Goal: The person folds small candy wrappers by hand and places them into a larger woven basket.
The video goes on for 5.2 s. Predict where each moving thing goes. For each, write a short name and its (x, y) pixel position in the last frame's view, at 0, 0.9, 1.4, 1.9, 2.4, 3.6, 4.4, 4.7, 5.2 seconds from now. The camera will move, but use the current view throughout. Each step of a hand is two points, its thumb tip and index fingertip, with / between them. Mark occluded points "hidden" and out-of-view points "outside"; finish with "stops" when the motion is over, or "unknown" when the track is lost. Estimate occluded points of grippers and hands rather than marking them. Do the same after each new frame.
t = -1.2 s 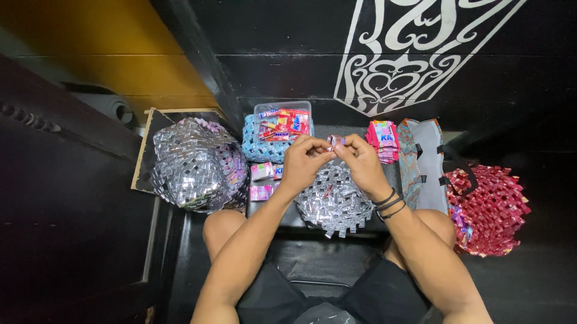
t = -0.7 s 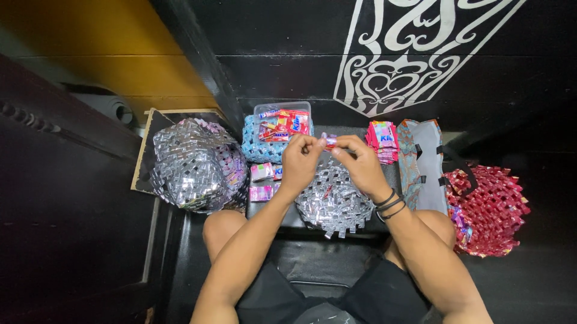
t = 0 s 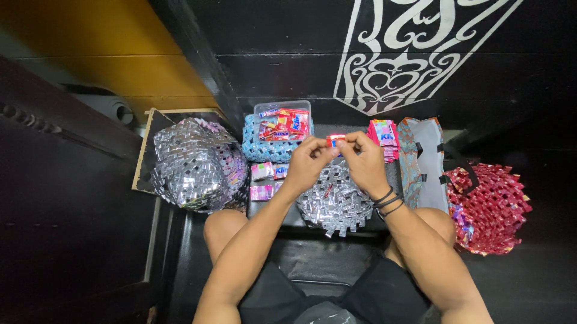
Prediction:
small red and blue wrapper: (336, 141) (336, 143) (334, 144) (330, 150) (334, 143) (336, 140) (329, 148) (336, 152) (332, 154)
left hand: (338, 151)/(331, 149) (334, 147)/(329, 154) (337, 159)/(333, 153) (328, 160)/(328, 162) (323, 146)/(325, 148) (331, 150)/(320, 156) (319, 153)/(321, 148) (320, 152)/(321, 139) (327, 157)/(326, 149)
right hand: (340, 141)/(341, 145) (342, 145)/(344, 146) (342, 145)/(343, 140) (335, 154)/(337, 146) (332, 156)/(336, 145) (341, 145)/(342, 147) (332, 148)/(333, 143) (340, 147)/(344, 145) (336, 149)/(341, 147)

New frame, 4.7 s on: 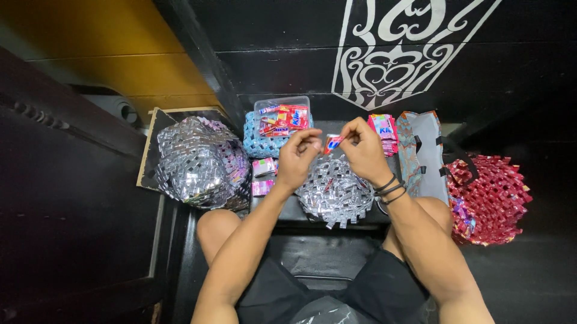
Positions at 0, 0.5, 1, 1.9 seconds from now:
left hand: (318, 143)/(319, 130) (325, 147)/(324, 140) (335, 162)/(330, 151) (321, 147)/(315, 150)

